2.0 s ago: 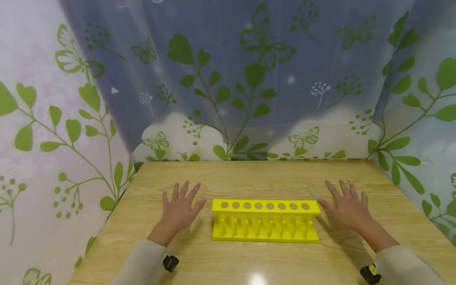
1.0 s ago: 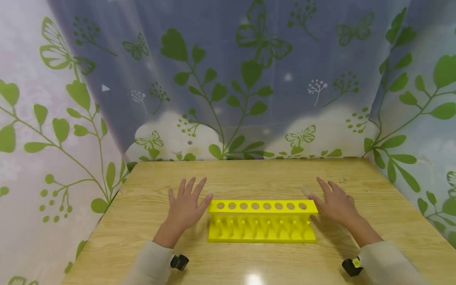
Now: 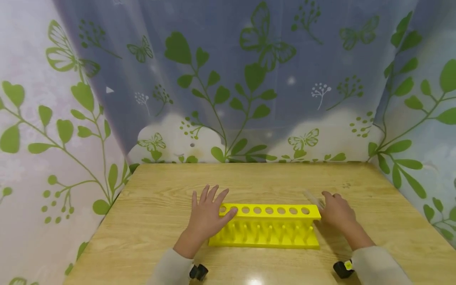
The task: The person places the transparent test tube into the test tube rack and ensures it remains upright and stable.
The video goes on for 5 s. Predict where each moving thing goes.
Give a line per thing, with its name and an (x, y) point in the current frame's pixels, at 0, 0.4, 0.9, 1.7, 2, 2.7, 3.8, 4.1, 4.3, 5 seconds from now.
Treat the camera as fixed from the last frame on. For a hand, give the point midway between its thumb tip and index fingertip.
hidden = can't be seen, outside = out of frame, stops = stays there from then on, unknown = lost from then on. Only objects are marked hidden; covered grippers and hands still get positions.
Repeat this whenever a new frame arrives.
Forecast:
transparent test tube: (316, 203) (316, 203) (316, 203) (316, 204) (315, 204) (316, 198) (317, 188) (317, 187) (317, 185) (317, 183)
left hand: (233, 197) (238, 200) (241, 202) stops
right hand: (316, 198) (318, 200) (318, 202) (316, 205) (316, 205) (314, 199) (310, 188) (310, 186) (310, 185) (310, 182)

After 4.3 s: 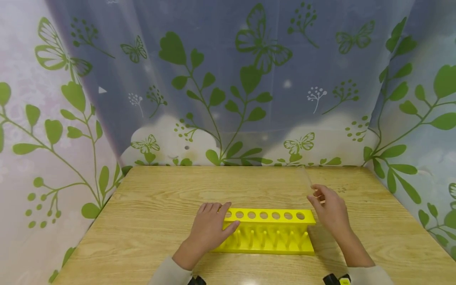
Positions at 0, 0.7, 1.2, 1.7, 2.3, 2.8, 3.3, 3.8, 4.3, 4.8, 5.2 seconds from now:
transparent test tube: (313, 189) (312, 187) (314, 186) (317, 184) (320, 184) (321, 183) (321, 183) (318, 183) (311, 185) (309, 186) (308, 188)
right hand: (305, 189) (306, 186) (308, 181) (311, 180) (314, 181) (314, 181) (314, 181) (310, 183) (304, 184) stops

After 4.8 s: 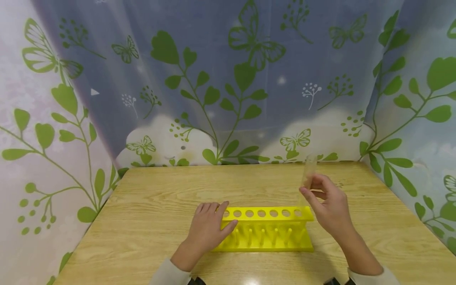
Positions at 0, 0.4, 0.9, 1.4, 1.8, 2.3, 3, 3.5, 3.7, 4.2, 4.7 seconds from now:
transparent test tube: (306, 183) (305, 185) (306, 186) (307, 187) (306, 187) (305, 189) (303, 190) (304, 191) (304, 192) (304, 194) (302, 196)

